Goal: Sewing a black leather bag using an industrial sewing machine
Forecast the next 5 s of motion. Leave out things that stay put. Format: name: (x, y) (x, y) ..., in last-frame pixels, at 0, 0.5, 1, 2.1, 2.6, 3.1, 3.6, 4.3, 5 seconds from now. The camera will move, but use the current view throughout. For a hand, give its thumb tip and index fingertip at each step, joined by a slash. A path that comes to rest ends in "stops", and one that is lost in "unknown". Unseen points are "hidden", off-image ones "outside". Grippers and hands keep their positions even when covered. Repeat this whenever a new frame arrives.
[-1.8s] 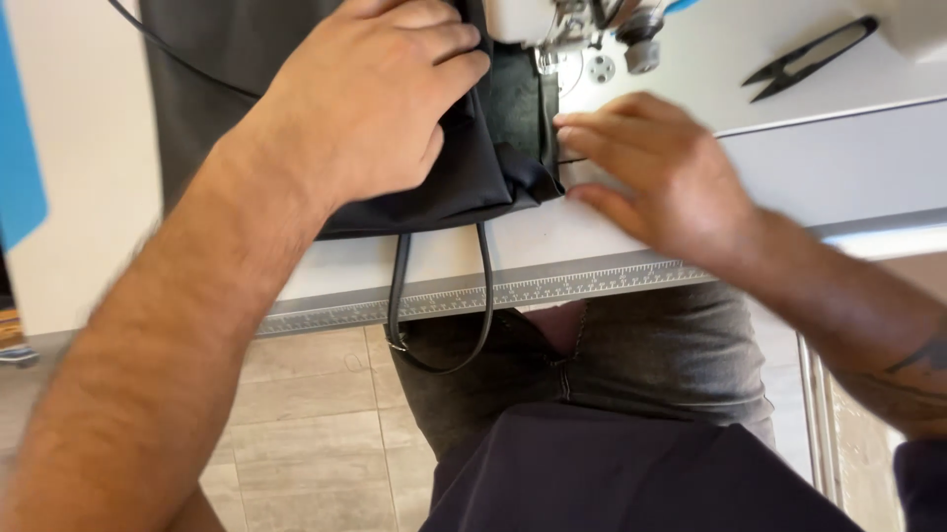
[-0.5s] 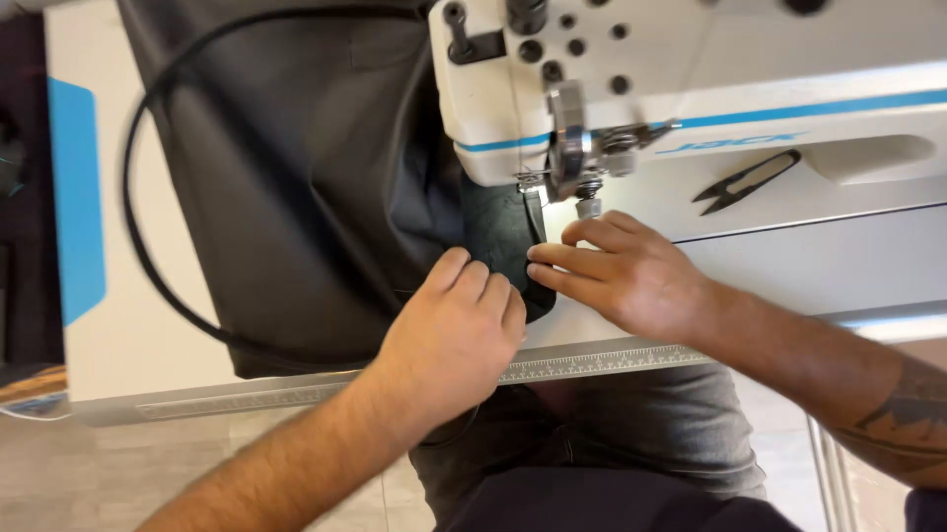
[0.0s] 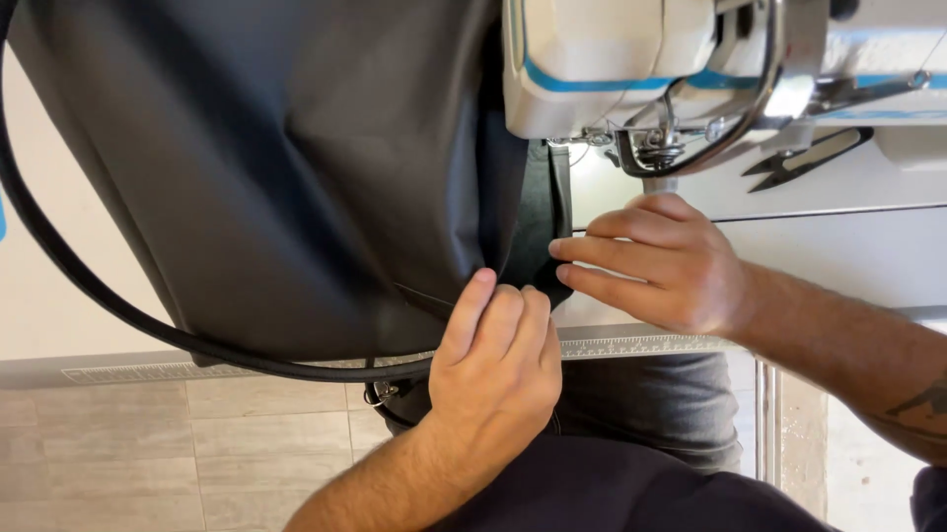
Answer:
black leather bag: (296, 163) (334, 131) (331, 136) (330, 125) (336, 159) (322, 161) (298, 130) (302, 155) (301, 174)
left hand: (534, 317)/(538, 320) (532, 276)/(519, 193) (521, 296)/(532, 220) (484, 259)/(508, 285) (524, 292)/(511, 345) (539, 335)/(544, 377) (546, 288)/(489, 217) (544, 291)/(529, 219) (539, 291)/(528, 241)
right hand: (571, 267)/(567, 269) (530, 276)/(550, 273) (587, 292)/(594, 289) (580, 297)/(597, 295) (589, 309)/(577, 322) (607, 307)/(601, 314) (594, 283)/(612, 293) (582, 228)/(565, 231) (560, 211)/(559, 221)

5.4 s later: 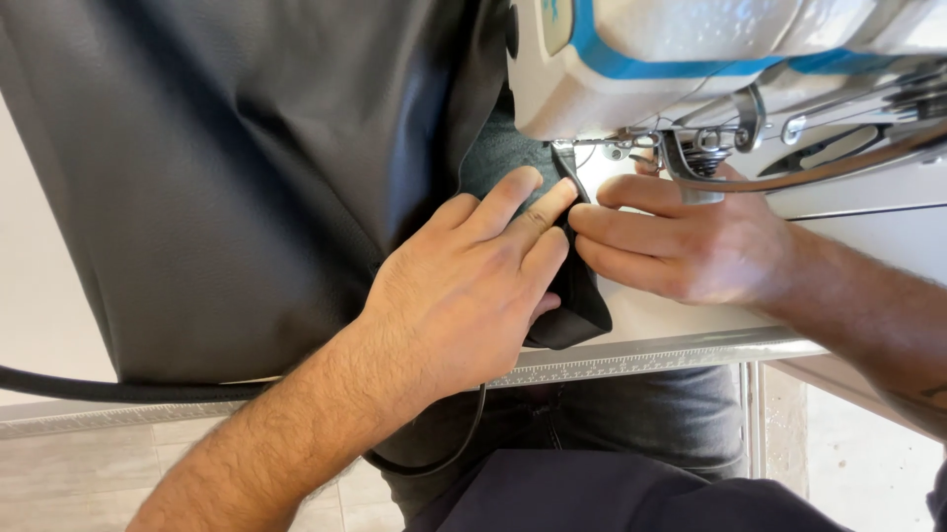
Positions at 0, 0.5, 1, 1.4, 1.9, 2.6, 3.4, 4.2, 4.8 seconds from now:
black leather bag: (281, 170) (291, 165) (308, 160) (304, 157) (290, 157) (292, 134) (301, 141) stops
left hand: (553, 305)/(546, 244) (550, 301)/(537, 252) (550, 301)/(538, 246) (548, 292)/(529, 260) (543, 304)/(530, 264) (547, 302)/(526, 265) (533, 289)/(536, 283) (553, 290)/(536, 244) (541, 294)/(531, 267)
right hand: (595, 221)/(595, 240) (602, 234)/(610, 233) (624, 250)/(596, 243) (591, 272)/(583, 264) (616, 232)/(598, 257) (605, 241)/(584, 211) (601, 247)/(588, 219) (611, 239)/(570, 219) (601, 246)/(584, 217)

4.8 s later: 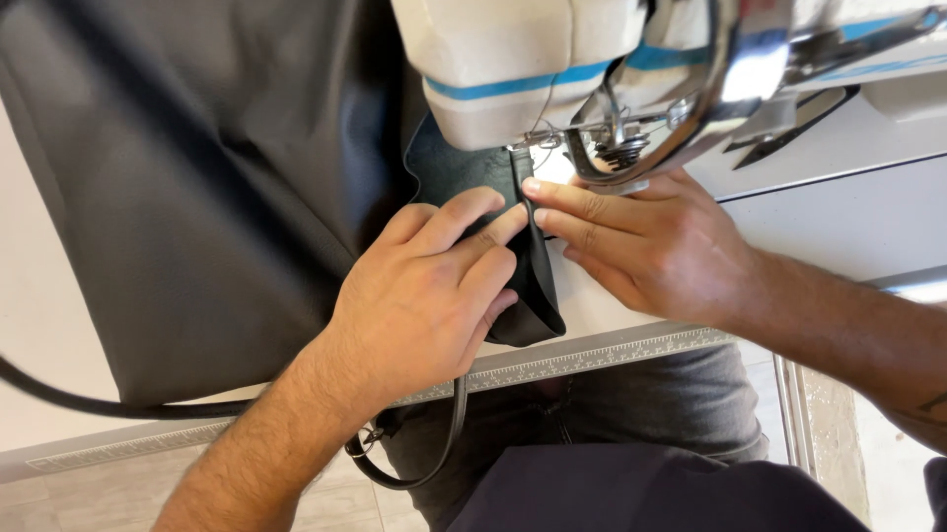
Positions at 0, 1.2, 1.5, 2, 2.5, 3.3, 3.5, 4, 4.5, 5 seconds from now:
black leather bag: (259, 177) (263, 185) (260, 179) (255, 193) (252, 208) (254, 176) (257, 164) (264, 162) (261, 162) (255, 168)
left hand: (508, 294)/(491, 270) (513, 284)/(509, 274) (494, 294)/(511, 268) (499, 291)/(510, 272) (493, 310)/(507, 288) (511, 299)/(484, 262) (519, 298)/(500, 247) (522, 290)/(497, 245) (521, 293)/(494, 246) (523, 292)/(498, 240)
right hand: (561, 241)/(537, 216) (561, 247)/(539, 219) (560, 252)/(538, 219) (558, 250)/(534, 213) (565, 238)/(539, 203) (539, 245)/(527, 218) (548, 244)/(526, 213) (568, 244)/(543, 228) (557, 256)/(542, 224) (560, 258)/(539, 228)

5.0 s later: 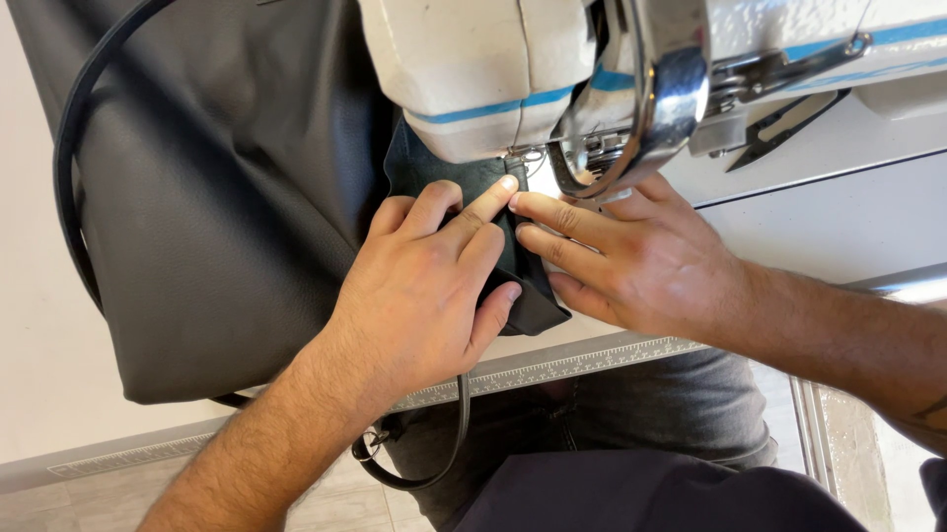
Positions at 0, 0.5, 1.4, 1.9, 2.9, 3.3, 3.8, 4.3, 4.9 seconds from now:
black leather bag: (252, 185) (253, 183) (254, 183) (250, 187) (244, 186) (260, 189) (268, 200) (254, 214) (255, 218)
left hand: (514, 296)/(489, 246) (515, 291)/(485, 245) (513, 284)/(479, 241) (512, 277)/(478, 237) (510, 272)/(472, 236) (514, 303)/(489, 250) (514, 338)/(490, 360) (527, 347)/(529, 384) (513, 319)/(517, 353)
right hand: (550, 262)/(528, 234) (555, 250)/(528, 223) (548, 241)/(521, 215) (549, 237)/(520, 210) (559, 230)/(517, 200) (552, 225)/(551, 225) (539, 256)/(530, 255) (531, 249)/(542, 256) (546, 253)/(544, 258)

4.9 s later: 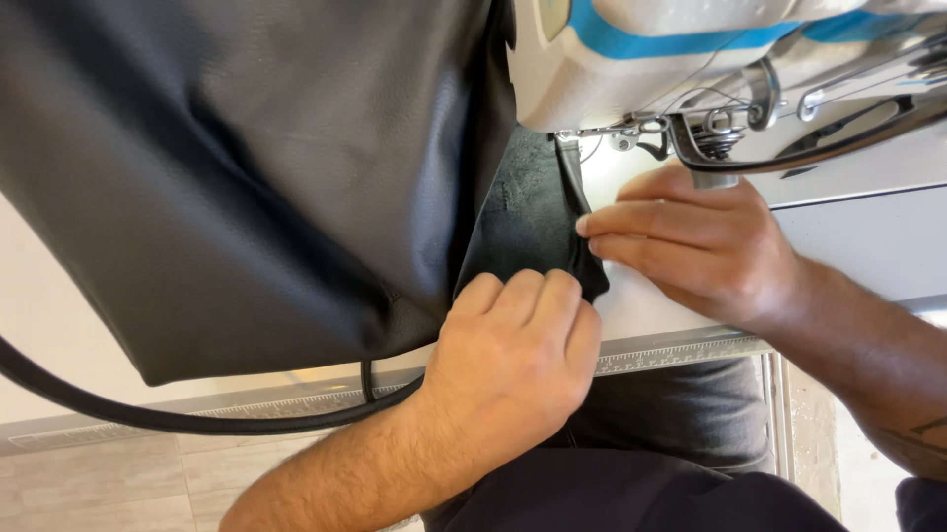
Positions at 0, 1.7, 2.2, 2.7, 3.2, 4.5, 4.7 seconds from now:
black leather bag: (289, 170) (281, 206) (269, 201) (274, 165) (283, 146) (289, 133) (344, 188)
left hand: (559, 306)/(559, 342) (586, 279)/(560, 226) (576, 290)/(566, 236) (590, 315)/(584, 234) (606, 306)/(584, 241) (560, 249)/(500, 239) (448, 141)/(400, 144)
right hand: (602, 238)/(595, 243) (675, 155)/(626, 194) (594, 191)/(578, 190) (605, 213)/(599, 201) (608, 213)/(588, 200) (611, 231)/(587, 238) (620, 234)/(609, 245)

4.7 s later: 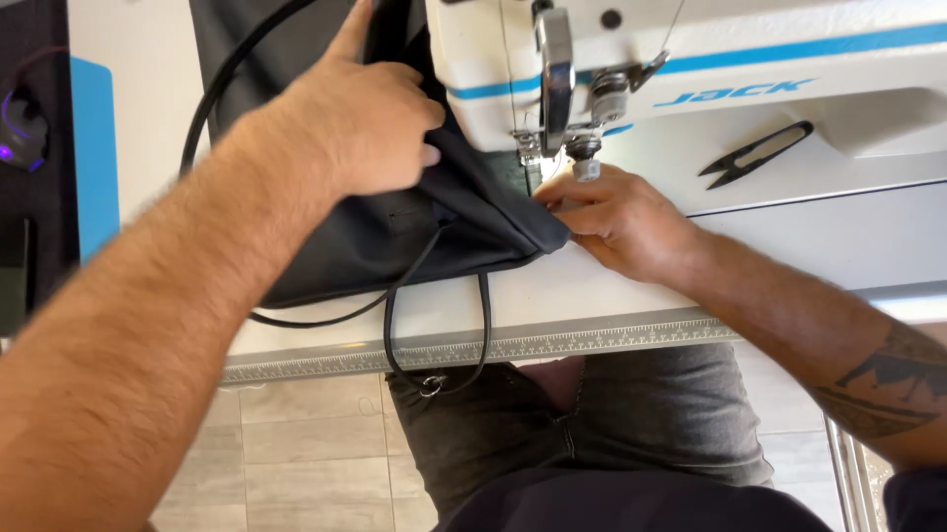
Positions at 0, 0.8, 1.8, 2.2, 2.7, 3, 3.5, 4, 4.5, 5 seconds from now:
black leather bag: (363, 185) (296, 62) (332, 153) (349, 147) (348, 131) (317, 132) (322, 115) (327, 169) (333, 197) (338, 188)
left hand: (429, 157)/(403, 163) (350, 202)/(357, 209) (367, 209)/(360, 202) (365, 73)/(396, 79) (304, 70)/(288, 89) (342, 218)/(281, 252) (499, 207)/(486, 201) (472, 220)/(506, 212) (493, 223)/(490, 231) (493, 232)/(511, 217)
right hand: (549, 220)/(540, 227) (562, 201)/(540, 201) (510, 277)/(522, 260) (492, 251)/(509, 249) (491, 241)/(512, 238) (512, 260)/(503, 262) (491, 271)/(491, 266) (564, 210)/(522, 216) (545, 209)/(540, 219) (564, 193)/(541, 219)

